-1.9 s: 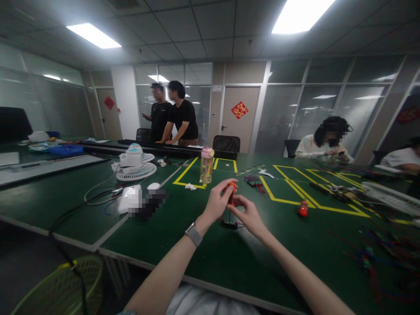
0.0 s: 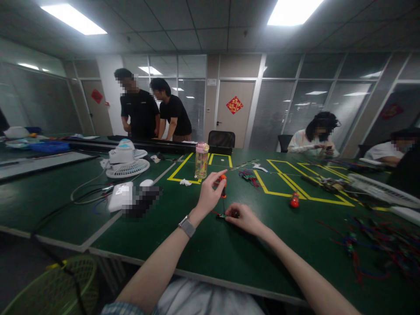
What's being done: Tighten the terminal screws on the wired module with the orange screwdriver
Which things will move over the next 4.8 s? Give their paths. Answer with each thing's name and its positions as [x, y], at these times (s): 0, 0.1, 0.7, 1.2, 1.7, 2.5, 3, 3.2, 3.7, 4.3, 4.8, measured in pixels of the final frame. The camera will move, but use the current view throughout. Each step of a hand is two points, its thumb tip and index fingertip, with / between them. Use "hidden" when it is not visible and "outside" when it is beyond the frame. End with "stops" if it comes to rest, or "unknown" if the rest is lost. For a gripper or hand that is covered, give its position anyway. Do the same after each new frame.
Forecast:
orange screwdriver: [224, 189] [223, 190] [227, 188] [226, 188] [224, 186] [217, 183] stops
left hand: [225, 180]/[228, 171] [228, 182]/[230, 174] [229, 186]/[230, 169] [229, 188]/[230, 170] [226, 184]/[224, 167] [219, 178]/[216, 163] [222, 186]/[224, 171] stops

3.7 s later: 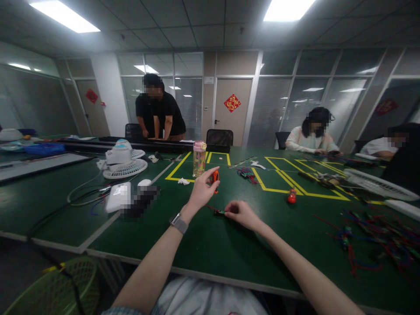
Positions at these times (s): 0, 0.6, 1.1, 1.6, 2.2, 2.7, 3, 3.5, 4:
wired terminal module: [220, 212] [221, 211] [220, 211] [220, 213] [224, 208] [241, 178] [241, 174] [242, 174] [252, 173]
small bunch of wired modules: [247, 174] [247, 174] [247, 174] [247, 174] [247, 174] [247, 174] [244, 169] [245, 168] [256, 168]
right hand: [226, 214]/[226, 214] [227, 212]/[226, 212] [227, 213]/[226, 213] [225, 215]/[225, 214] [228, 210]/[226, 211] [241, 186]/[237, 180] [242, 182]/[240, 176] [243, 181]/[240, 174] [250, 179]/[251, 173]

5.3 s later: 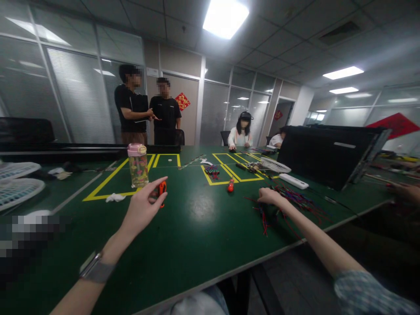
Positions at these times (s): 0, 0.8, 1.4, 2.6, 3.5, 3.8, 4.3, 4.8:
orange screwdriver: [162, 190] [161, 190] [142, 184] [165, 197] stops
wired terminal module: [261, 203] [260, 169] [171, 214] [168, 229] stops
left hand: [167, 193]/[167, 178] [166, 193]/[166, 178] [145, 183]/[136, 167] [169, 195]/[167, 179] [170, 195]/[169, 182] [170, 195]/[170, 182] [165, 190]/[168, 185] [166, 189]/[171, 185]
right hand: [261, 201]/[259, 201] [261, 166]/[262, 165] [172, 217]/[169, 214] [173, 230]/[170, 228] [173, 230]/[169, 229] [186, 206]/[183, 207] [167, 233]/[164, 229] [171, 231]/[166, 229]

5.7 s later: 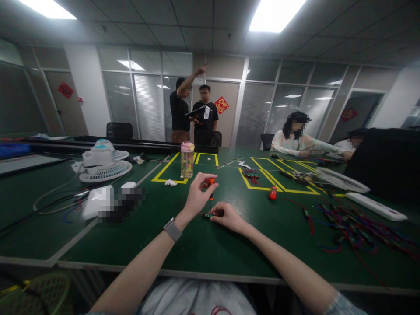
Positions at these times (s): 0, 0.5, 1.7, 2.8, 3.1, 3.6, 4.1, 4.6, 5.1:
left hand: [217, 185]/[216, 178] [216, 183]/[216, 178] [211, 181]/[216, 174] [209, 180]/[212, 172] [206, 178]/[211, 170] [207, 179]/[213, 171] [214, 183]/[215, 175] [213, 181]/[215, 178] [213, 181]/[215, 173]

